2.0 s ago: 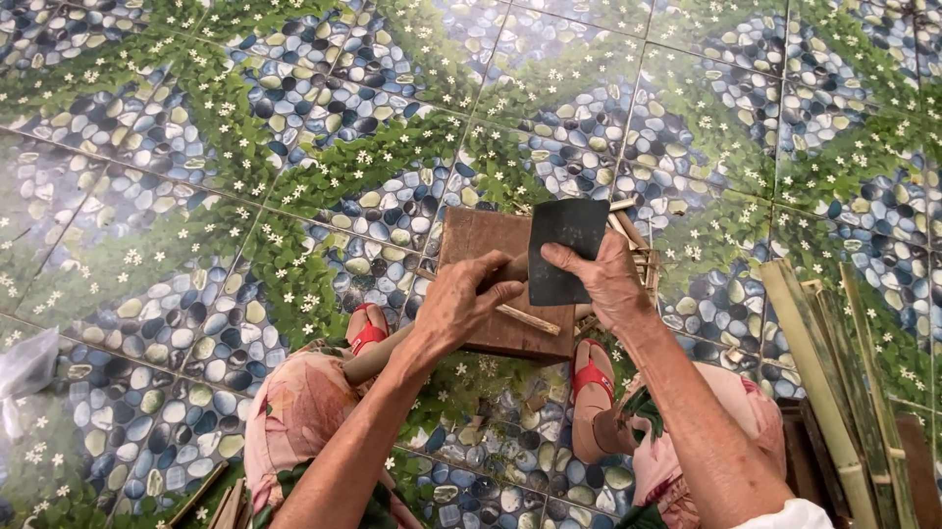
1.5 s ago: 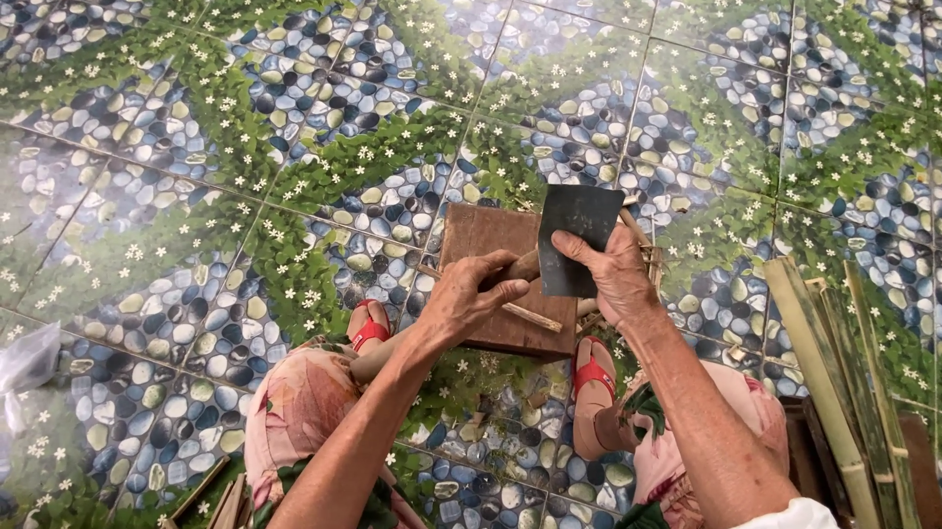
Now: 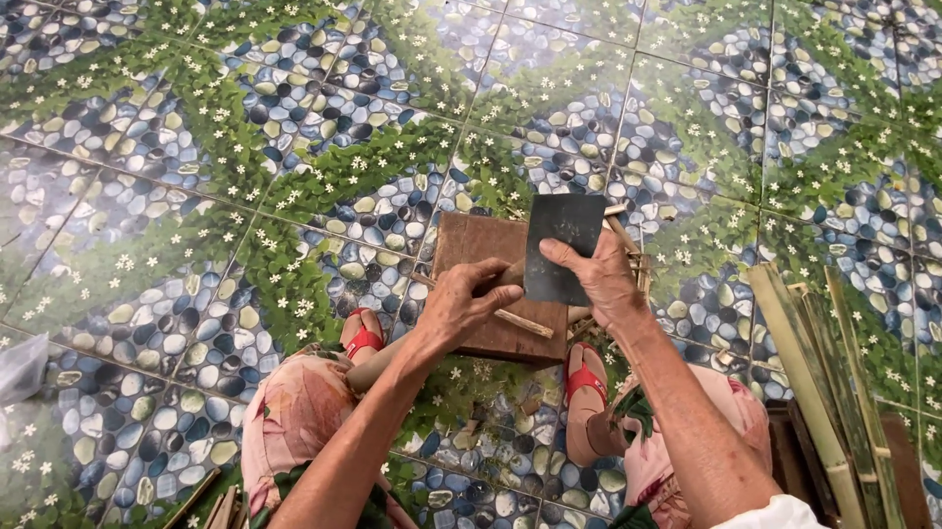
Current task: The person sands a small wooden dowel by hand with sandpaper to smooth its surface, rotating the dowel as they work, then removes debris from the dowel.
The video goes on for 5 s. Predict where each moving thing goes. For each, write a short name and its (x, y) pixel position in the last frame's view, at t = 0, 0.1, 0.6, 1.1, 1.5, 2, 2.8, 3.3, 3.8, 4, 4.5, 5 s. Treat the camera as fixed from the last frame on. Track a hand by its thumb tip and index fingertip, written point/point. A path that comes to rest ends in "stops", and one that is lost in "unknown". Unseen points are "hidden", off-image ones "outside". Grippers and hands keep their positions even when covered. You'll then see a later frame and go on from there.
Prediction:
dark sandpaper sheet: (562, 247) (564, 249) (569, 248) (585, 234) (487, 317) (496, 309) (526, 282) (520, 293) (562, 256) (559, 255) (558, 248) (566, 247)
long flat brown bamboo stick (dowel): (465, 304) (461, 299) (460, 300) (459, 287) (464, 274) (474, 265) (505, 252) (519, 269) (509, 243) (516, 250) (516, 238) (501, 242)
left hand: (522, 288)/(518, 275) (515, 281)/(512, 270) (510, 280)/(513, 272) (502, 263)/(505, 263) (455, 228)/(457, 207) (423, 211)/(450, 220) (441, 230)/(444, 210) (474, 287)/(478, 272) (487, 275)/(476, 273) (495, 278)/(488, 279) (500, 283)/(497, 249) (491, 262)/(505, 272)
right hand: (541, 239)/(549, 234) (543, 242)/(550, 231) (553, 247)/(556, 227) (564, 231)/(568, 217) (473, 327)/(470, 301) (494, 306)/(498, 309) (523, 287)/(526, 277) (527, 295)/(526, 285) (540, 250)/(555, 247) (543, 245)/(554, 236) (544, 235)/(554, 228) (560, 232)/(566, 230)

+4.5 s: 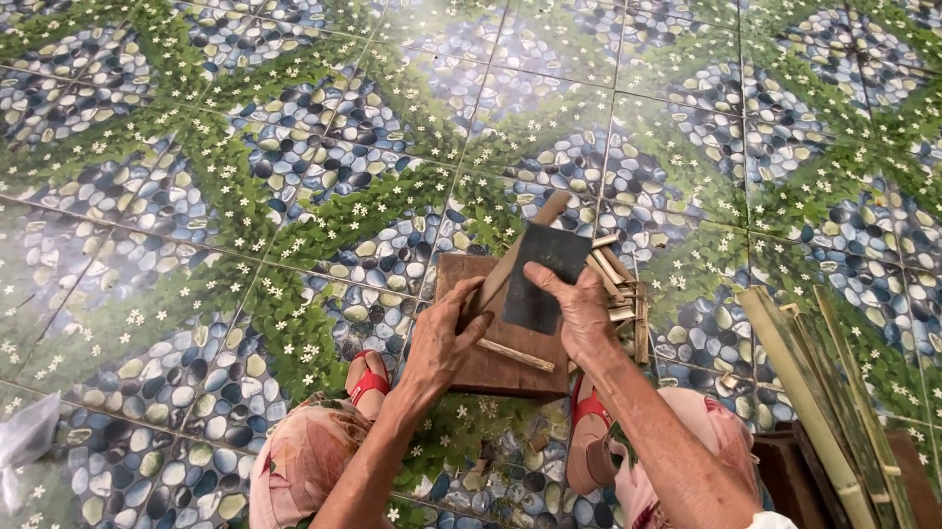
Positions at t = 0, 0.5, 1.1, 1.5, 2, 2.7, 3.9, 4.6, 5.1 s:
dark sandpaper sheet: (545, 278) (552, 276) (547, 283) (575, 262) (577, 265) (546, 282) (546, 275) (588, 252) (520, 295)
long flat brown bamboo stick (dowel): (502, 272) (488, 276) (495, 292) (505, 301) (504, 304) (497, 299) (493, 289) (497, 288) (495, 278)
left hand: (489, 316)/(485, 283) (479, 296)/(494, 304) (489, 311)/(498, 313) (495, 314)/(500, 315) (495, 322)/(502, 316) (496, 324)/(490, 316) (493, 319)/(490, 284) (491, 314)/(480, 312) (470, 297)/(486, 271)
right hand: (530, 266)/(539, 258) (546, 262)/(551, 260) (532, 264)/(543, 265) (563, 241)/(574, 245) (561, 250)/(575, 253) (521, 268)/(538, 259) (526, 266)/(538, 260) (576, 238)/(586, 238) (485, 295)/(508, 281)

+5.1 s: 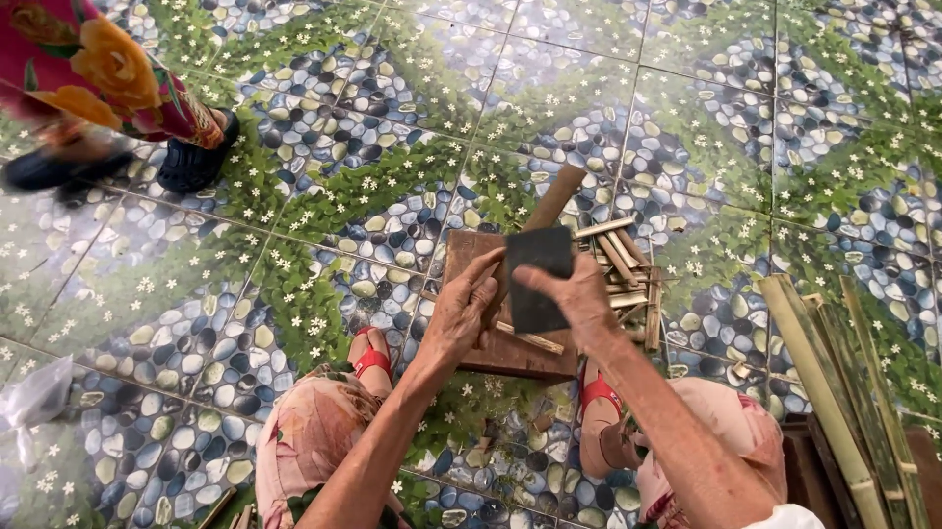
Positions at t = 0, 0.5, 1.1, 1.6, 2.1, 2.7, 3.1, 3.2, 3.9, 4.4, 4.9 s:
dark sandpaper sheet: (539, 279) (576, 256) (608, 242) (588, 246) (470, 367) (462, 376) (461, 371) (478, 360) (564, 271) (561, 277) (553, 271)
long flat brown bamboo stick (dowel): (514, 260) (515, 277) (497, 271) (503, 275) (451, 283) (435, 306) (444, 300) (452, 284) (481, 304) stops
left hand: (488, 279)/(505, 253) (513, 298)/(513, 272) (495, 287)/(508, 278) (502, 282)/(521, 289) (437, 248)/(439, 226) (379, 232)/(414, 235) (418, 241)/(443, 242) (445, 251)/(462, 255) (504, 297)/(504, 317) stops
right hand: (503, 278)/(527, 264) (554, 231)/(570, 227) (597, 224)/(606, 225) (576, 231)/(584, 223) (463, 379)/(476, 375) (462, 389)/(476, 382) (464, 379)/(475, 378) (471, 378)/(478, 371) (550, 258)/(557, 242) (543, 265)/(552, 247) (535, 250)/(549, 245)

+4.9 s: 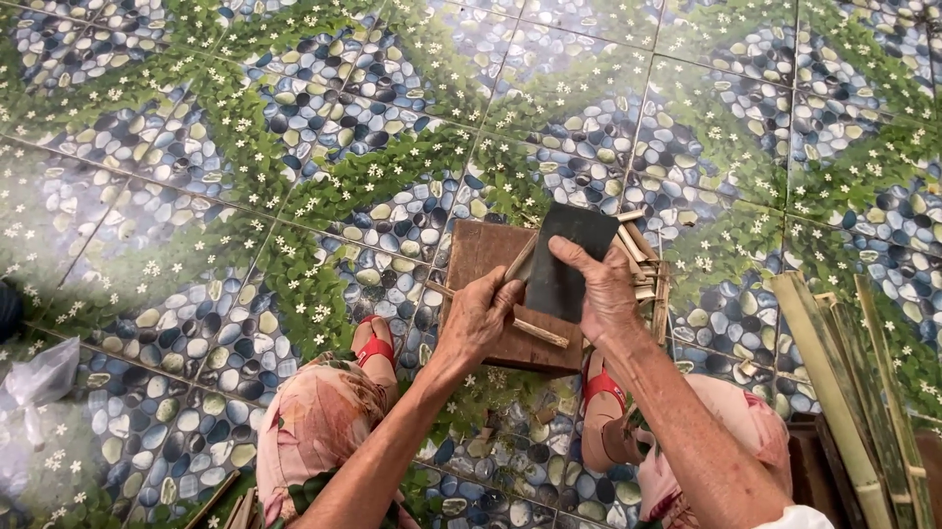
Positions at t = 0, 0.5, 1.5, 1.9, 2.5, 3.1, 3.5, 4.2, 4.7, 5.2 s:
dark sandpaper sheet: (568, 260) (588, 242) (568, 256) (576, 251) (563, 264) (581, 250) (568, 258) (568, 257) (604, 236) (540, 282)
long flat brown bamboo stick (dowel): (497, 289) (509, 312) (497, 295) (503, 292) (506, 291) (507, 299) (508, 291) (506, 284) (507, 285) (511, 261)
left hand: (520, 282)/(518, 304) (524, 288)/(543, 290) (523, 289)/(518, 288) (532, 295)/(519, 291) (523, 301)/(517, 288) (525, 308)/(526, 294) (517, 295)/(520, 295) (506, 298)/(505, 288) (515, 308)/(505, 286) (490, 269)/(509, 253)
right hand: (551, 238)/(565, 233) (569, 224)/(579, 225) (550, 244)/(560, 232) (563, 232)/(570, 234) (543, 245)/(558, 235) (566, 230)/(580, 220) (534, 244)/(571, 220) (548, 236)/(584, 221) (598, 220)/(612, 217) (511, 274)/(531, 258)

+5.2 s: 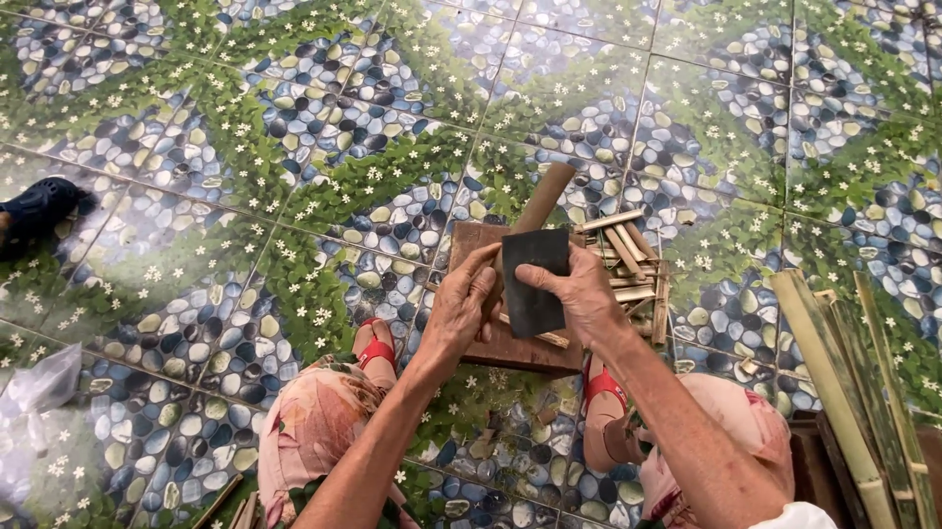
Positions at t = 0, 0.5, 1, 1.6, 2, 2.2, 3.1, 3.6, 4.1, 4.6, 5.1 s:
dark sandpaper sheet: (536, 281) (566, 251) (593, 239) (539, 280) (539, 274) (529, 281) (517, 299) (508, 308) (502, 343) (495, 331) (496, 330)
long flat brown bamboo stick (dowel): (506, 260) (510, 270) (516, 269) (530, 259) (529, 260) (522, 256) (497, 273) (491, 269) (475, 314) (486, 299) (484, 288)
left hand: (486, 268)/(505, 252) (493, 276)/(509, 260) (500, 275)/(519, 272) (502, 262)/(508, 244) (499, 261)/(506, 241) (499, 262)/(507, 243) (499, 266)/(510, 248) (495, 251)/(494, 238) (440, 228)/(467, 233) (459, 235)/(470, 224) (470, 244)/(475, 231)
right hand: (507, 272)/(527, 257) (540, 231)/(559, 224) (588, 220)/(596, 208) (528, 274)/(531, 263) (530, 269)/(534, 255) (518, 273)/(522, 261) (501, 298)/(515, 283) (489, 310)/(498, 297) (487, 346)/(488, 329) (478, 328)/(480, 313) (475, 326)/(481, 313)

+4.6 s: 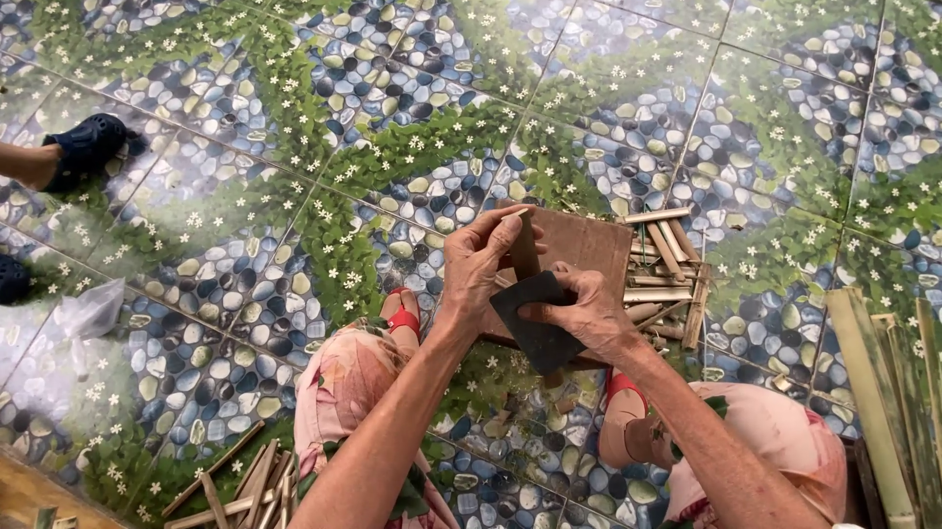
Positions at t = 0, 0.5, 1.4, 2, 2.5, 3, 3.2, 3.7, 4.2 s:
dark sandpaper sheet: (537, 320) (538, 319) (537, 317) (609, 270) (614, 264) (611, 264) (609, 260) (650, 238) (649, 237)
long flat brown bamboo stick (dowel): (533, 287) (532, 276) (531, 271) (531, 265) (544, 277) (540, 280) (538, 284) (547, 283) (551, 284)
left hand: (515, 219)/(527, 209) (525, 229)/(531, 217) (518, 220)/(533, 214) (555, 247)/(554, 268) (568, 264)/(564, 290) (567, 268)/(565, 291) (570, 269)/(558, 287) (575, 278)/(576, 276) (575, 282)/(578, 279)
right hand: (521, 315)/(523, 300) (518, 312)/(525, 300) (521, 310)/(524, 297) (586, 261)/(602, 239) (585, 247)/(604, 230) (592, 249)/(602, 230) (586, 250)/(597, 235) (635, 226)/(646, 217) (636, 218)/(644, 219)

